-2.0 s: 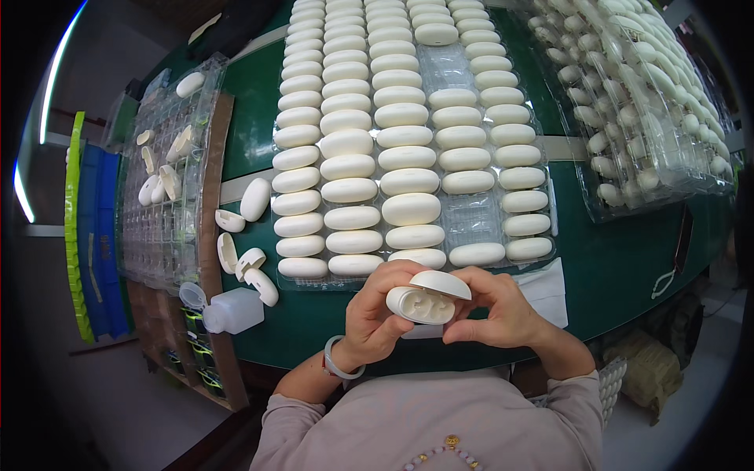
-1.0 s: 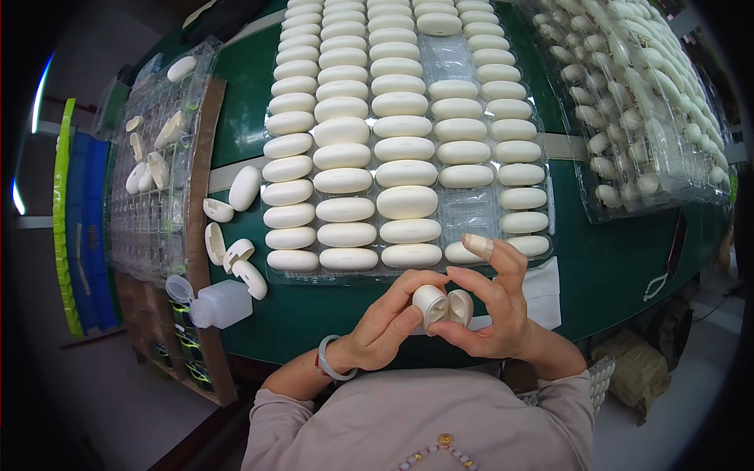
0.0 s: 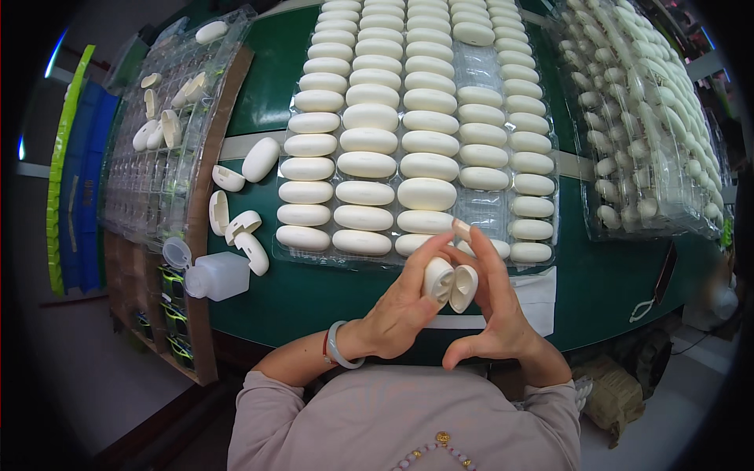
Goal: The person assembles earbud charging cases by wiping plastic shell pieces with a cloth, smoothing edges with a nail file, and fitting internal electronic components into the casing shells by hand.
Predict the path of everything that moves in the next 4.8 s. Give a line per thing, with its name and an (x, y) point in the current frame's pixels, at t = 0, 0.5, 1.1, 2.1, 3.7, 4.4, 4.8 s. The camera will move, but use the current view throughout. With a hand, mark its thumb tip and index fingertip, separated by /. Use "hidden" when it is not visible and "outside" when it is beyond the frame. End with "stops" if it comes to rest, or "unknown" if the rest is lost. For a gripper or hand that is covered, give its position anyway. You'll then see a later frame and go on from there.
white earbud charging case: (449, 285) (439, 260) (439, 266) (446, 257) (433, 305) (445, 318) (445, 318)
white wiping cloth: (534, 301) (534, 301) (534, 301) (534, 301) (534, 301) (487, 318) (472, 314)
left hand: (441, 303)/(443, 250) (429, 290)/(412, 235) (433, 302)/(418, 252) (441, 288)/(429, 246) (463, 330)/(449, 286) (468, 352)/(461, 300) (463, 337)/(452, 305)
right hand: (440, 326)/(458, 242) (462, 300)/(471, 242) (443, 303)/(470, 267) (444, 284)/(455, 263) (447, 315)/(437, 290) (501, 322)/(504, 318) (450, 324)/(451, 311)

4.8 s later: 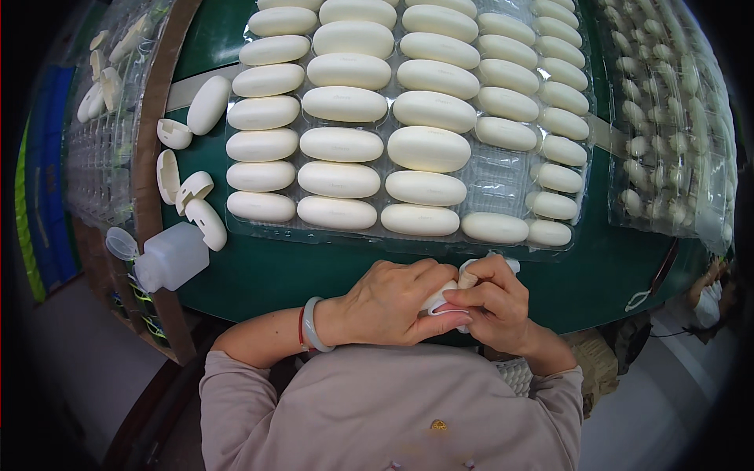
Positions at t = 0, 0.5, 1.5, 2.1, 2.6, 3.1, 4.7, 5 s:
white earbud charging case: (441, 300) (444, 296) (459, 311) (466, 359) (449, 267) (453, 274) (443, 277) (450, 268)
white wiping cloth: (471, 294) (471, 310) (515, 301) (527, 295) stops
left hand: (461, 324)/(450, 284) (466, 329)/(463, 274) (436, 292)/(473, 253) (430, 372)/(476, 312) (437, 297)/(429, 206) (443, 298)/(447, 234) (441, 277)/(439, 239) (440, 275)/(441, 229)
right hand: (446, 305)/(449, 295) (467, 298)/(473, 285) (532, 356)/(509, 285) (536, 450)/(555, 375) (464, 300)/(476, 246) (473, 300)/(477, 244) (428, 280)/(455, 251) (429, 285)/(467, 244)

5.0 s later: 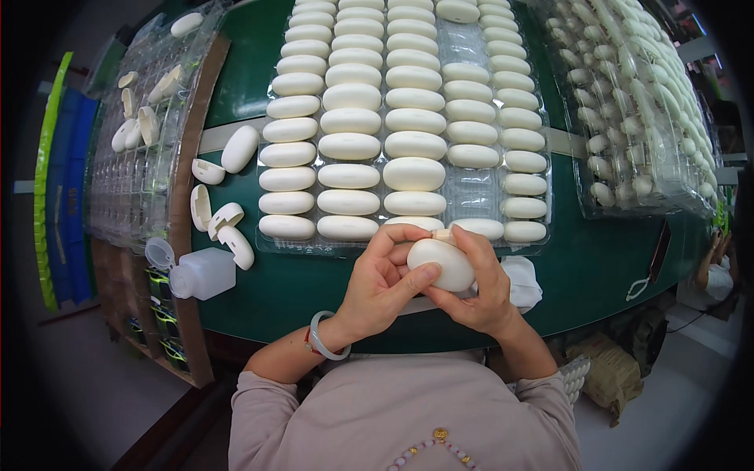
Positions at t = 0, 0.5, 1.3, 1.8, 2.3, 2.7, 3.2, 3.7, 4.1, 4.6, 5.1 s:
white earbud charging case: (439, 265) (445, 258) (473, 204) stops
white hollow casing shell: (474, 155) (474, 155) (474, 155) (483, 150) (455, 244) (392, 264) (405, 269) (405, 270) (406, 294) (392, 317) (391, 302)
lidded case insert with battery and electronics: hidden hidden hidden hidden hidden (627, 256) (492, 250) (483, 263) (485, 256) (469, 267) (449, 271)
left hand: (431, 271)/(429, 236) (435, 286)/(431, 219) (411, 230)/(416, 208) (470, 170)/(478, 147) (447, 230)/(470, 199) (383, 239)/(441, 249) (399, 249)/(460, 250) (405, 274)/(408, 217) (412, 290)/(427, 263) (434, 273)/(448, 263) (441, 287)/(437, 268)
right hand: (426, 287)/(449, 242) (435, 284)/(460, 233) (475, 218)/(473, 192) (622, 222)/(633, 213) (691, 160)/(688, 135) (621, 295)/(638, 216) (498, 276)/(492, 228) (479, 277)/(489, 255) (483, 272)/(497, 252) (468, 289)/(471, 294) (480, 264)/(461, 237)

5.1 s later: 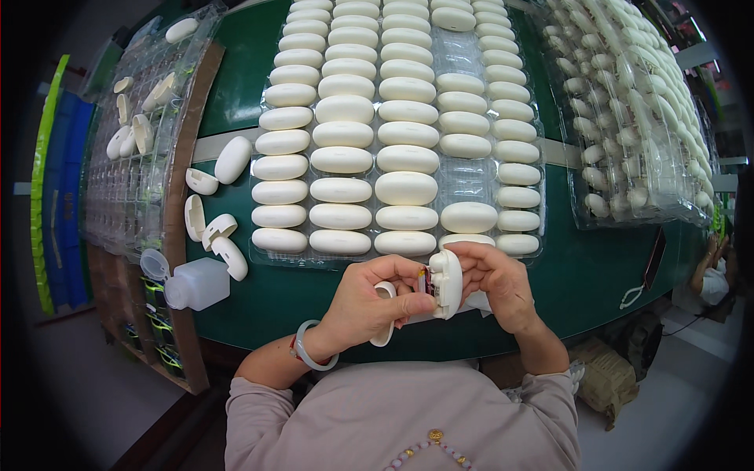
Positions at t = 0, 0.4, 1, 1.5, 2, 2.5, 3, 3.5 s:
lidded case insert with battery and electronics: (441, 284) (460, 280) (444, 292) (440, 296) (445, 322) (449, 301) (444, 288) (446, 295)
left hand: (432, 300)/(429, 281) (412, 275)/(416, 270) (427, 310)/(432, 285) (420, 318)/(427, 291) (424, 340)/(435, 311) (430, 329)/(432, 300) (433, 313)/(430, 300) (440, 314)/(435, 300)
right hand: (471, 277)/(453, 250) (460, 296)/(453, 257) (467, 292)/(454, 292) (475, 292)/(456, 294) (482, 322)/(454, 310) (520, 262)/(455, 281) (510, 249)/(446, 277) (477, 341)/(461, 268)

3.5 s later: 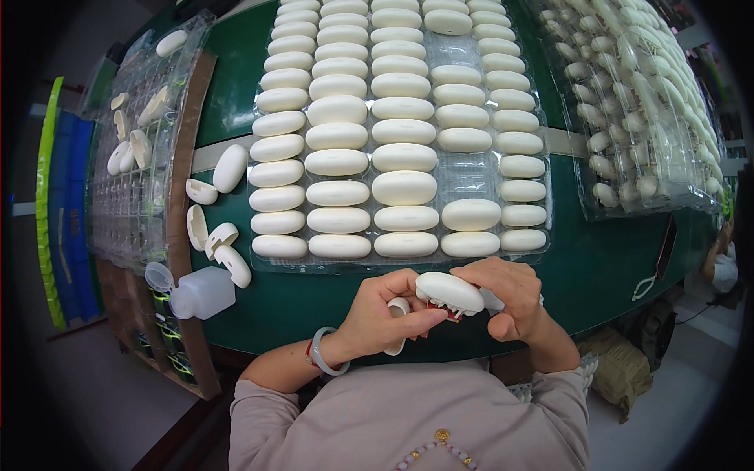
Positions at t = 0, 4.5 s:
white hollow casing shell: (396, 323) (362, 330)
left hand: (443, 315)/(438, 301) outside

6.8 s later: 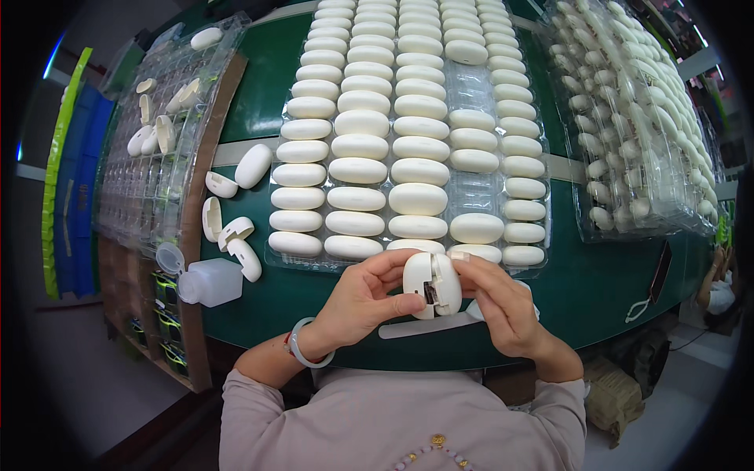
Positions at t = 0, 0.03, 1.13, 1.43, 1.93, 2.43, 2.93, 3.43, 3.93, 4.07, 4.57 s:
white hollow casing shell: (417, 285) (419, 286) (432, 289) (431, 297) (430, 297) (394, 313) (394, 308) (410, 310) (407, 305) (407, 305) (413, 303)
lidded case insert with battery and electronics: (445, 285) (446, 285) (458, 289) (455, 298) (455, 296) (457, 296) (439, 308) (450, 311) (448, 305) (448, 303) (454, 303)
left hand: (420, 295)/(428, 255) (423, 301)/(429, 257) (430, 313)/(428, 259) (432, 319)/(436, 266) (431, 321)/(435, 267) (409, 313)/(412, 290) (434, 326)/(436, 311) (433, 330)/(441, 307) (446, 320)/(448, 299) stops
right hand: (458, 307)/(448, 277) (458, 309)/(451, 273) (463, 302)/(458, 270) (460, 313)/(456, 278) (457, 315)/(454, 276) (455, 312)/(454, 259) (444, 328)/(446, 287) outside outside unknown

